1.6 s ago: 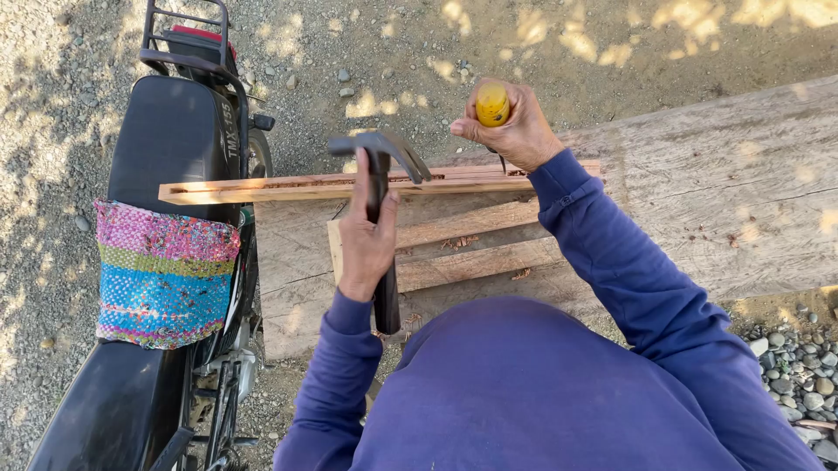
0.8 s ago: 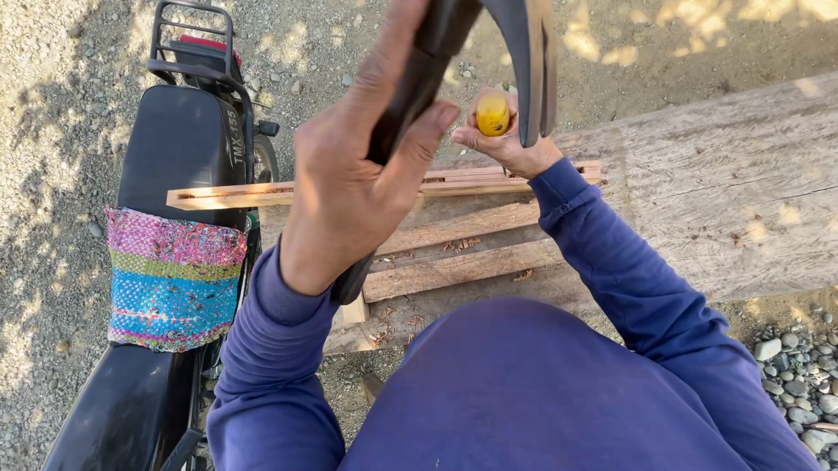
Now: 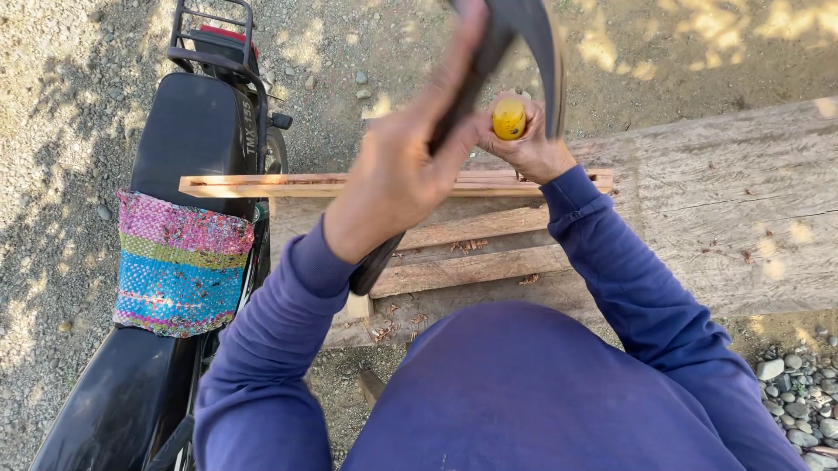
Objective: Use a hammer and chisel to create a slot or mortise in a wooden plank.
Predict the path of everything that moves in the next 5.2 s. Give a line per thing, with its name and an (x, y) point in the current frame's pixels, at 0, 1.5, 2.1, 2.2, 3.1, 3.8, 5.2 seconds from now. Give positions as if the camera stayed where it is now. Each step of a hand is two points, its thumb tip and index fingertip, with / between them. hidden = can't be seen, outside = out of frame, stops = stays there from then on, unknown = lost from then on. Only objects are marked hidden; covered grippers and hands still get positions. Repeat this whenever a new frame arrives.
black claw hammer: (452, 118) (363, 127) (382, 113) (375, 115) (449, 198) (421, 231) (419, 237)
yellow-handled chisel: (511, 131) (508, 129) (503, 133) (506, 135) (513, 174) (511, 138) (440, 167)
left hand: (468, 106)/(425, 16) (420, 110)/(356, 62) (450, 124)/(424, 39) (425, 98)/(411, 42) (488, 198)/(474, 109) (434, 218)/(406, 186) (431, 222)/(410, 194)
right hand: (471, 138)/(490, 133) (467, 135)/(488, 131) (465, 140)/(482, 134) (465, 140)/(485, 135) (482, 135)/(483, 122) (474, 133)/(489, 137) (398, 167)/(411, 157)

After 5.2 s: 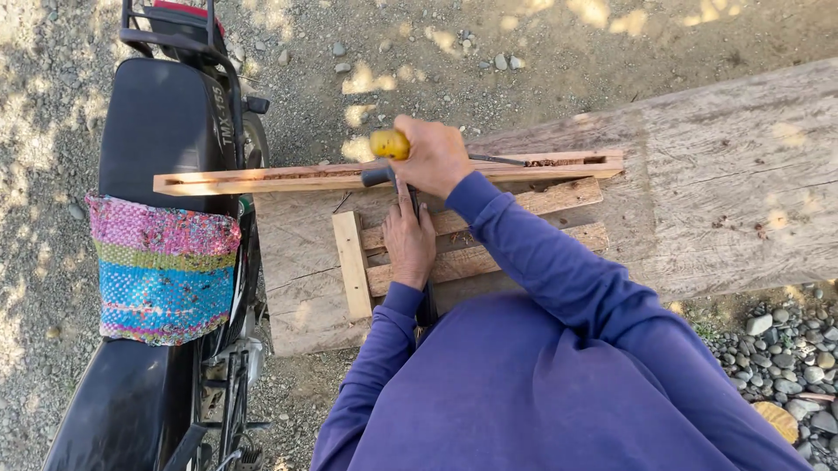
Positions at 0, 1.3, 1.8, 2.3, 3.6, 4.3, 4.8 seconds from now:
black claw hammer: (412, 225) (412, 239) (416, 235) (409, 225) (408, 216) (404, 220) (452, 185)
yellow-handled chisel: (432, 152) (440, 170) (431, 180) (572, 119) (555, 113) (545, 103) (526, 113)
left hand: (425, 208)/(400, 180) (423, 213)/(391, 181) (423, 211)/(393, 185) (419, 211)/(386, 180) (417, 196)/(386, 165) (414, 195)/(379, 159) (499, 193)/(498, 99)
right hand: (386, 155)/(399, 142) (402, 180)/(411, 159) (397, 198)/(407, 178) (551, 90)/(565, 81) (530, 80)/(549, 86) (511, 69)/(528, 81) (481, 109)/(489, 112)

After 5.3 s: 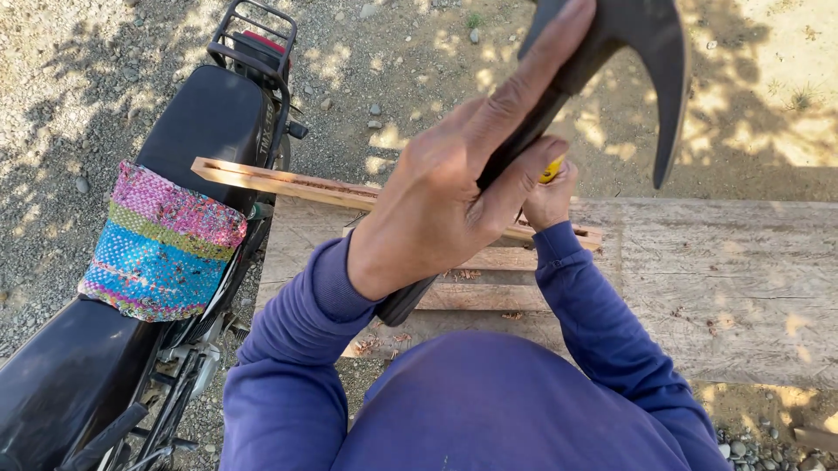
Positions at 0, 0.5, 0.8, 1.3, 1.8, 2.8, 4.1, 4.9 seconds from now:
black claw hammer: (511, 150) (499, 208) (513, 157) (510, 127) (500, 191) (514, 165) (487, 142) (493, 206)
left hand: (547, 175)/(561, 57) (536, 197)/(554, 125) (537, 161)/(546, 78) (532, 128)/(549, 27) (532, 178)/(554, 107) (542, 145)/(549, 98) (522, 107)/(485, 106) (497, 193)/(541, 131)
right hand: (510, 160)/(516, 161) (512, 162)/(524, 162) (510, 165)/(516, 159) (504, 164)/(513, 159) (515, 161)/(530, 148) (513, 150)/(521, 142) (512, 151)/(521, 135) (514, 159)/(522, 160)

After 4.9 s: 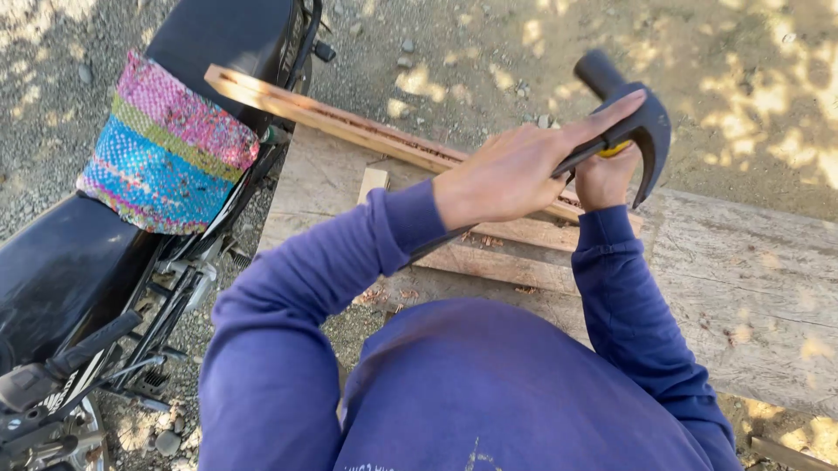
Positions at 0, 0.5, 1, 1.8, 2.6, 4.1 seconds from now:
black claw hammer: (550, 170) (426, 178) (434, 193) stops
yellow-handled chisel: (609, 153) (606, 133) (600, 132) (540, 156) (653, 159) (683, 156)
left hand: (556, 155)/(638, 90) (448, 164)/(439, 112) (453, 179)/(443, 140) stops
right hand: (575, 119)/(583, 121) (577, 107)/(593, 115) (570, 104)/(585, 113) (513, 142)/(528, 160) (646, 129)/(652, 146) (684, 124)/(685, 147)

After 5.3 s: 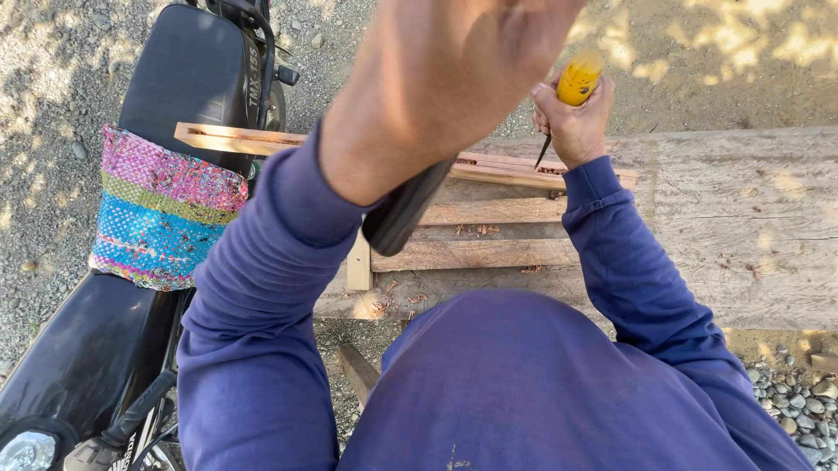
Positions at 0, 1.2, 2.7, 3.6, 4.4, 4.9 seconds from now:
black claw hammer: hidden (470, 84) hidden (491, 153) (416, 212) (417, 226)
yellow-handled chisel: (567, 102) (552, 104) (545, 109) (563, 105) (512, 118) (438, 155)
right hand: (538, 86)/(553, 84) (520, 93)/(531, 98) (510, 102)/(520, 102) (531, 97)/(543, 88) (485, 112)/(491, 113) (414, 157)/(423, 146)

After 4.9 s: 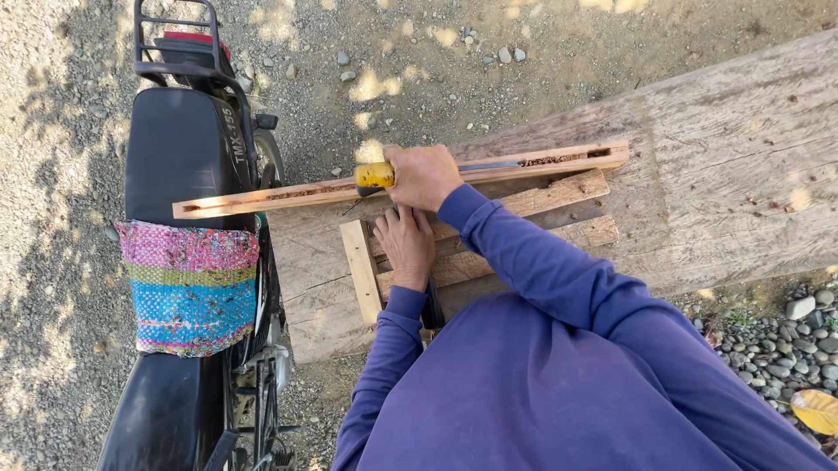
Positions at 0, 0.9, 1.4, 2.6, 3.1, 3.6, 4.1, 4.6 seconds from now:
black claw hammer: (414, 242) (414, 234) (414, 235) (410, 228) (324, 185) (378, 194) (433, 202) (424, 183)
yellow-handled chisel: (412, 173) (437, 190) (438, 188) (490, 119) (499, 122) (504, 112) (469, 84) (490, 108)
left hand: (419, 209)/(406, 201) (428, 210)/(408, 187) (428, 209)/(401, 182) (416, 208)/(389, 172) (365, 181)/(275, 143) (407, 174)/(359, 103) (475, 175)/(476, 93) (467, 162)/(439, 75)
right hand: (389, 182)/(395, 168) (407, 207)/(410, 185) (405, 206)/(410, 183) (453, 125)/(468, 125) (464, 134)/(471, 120) (465, 120)/(479, 114) (453, 123)/(464, 114) (450, 125)/(456, 95)

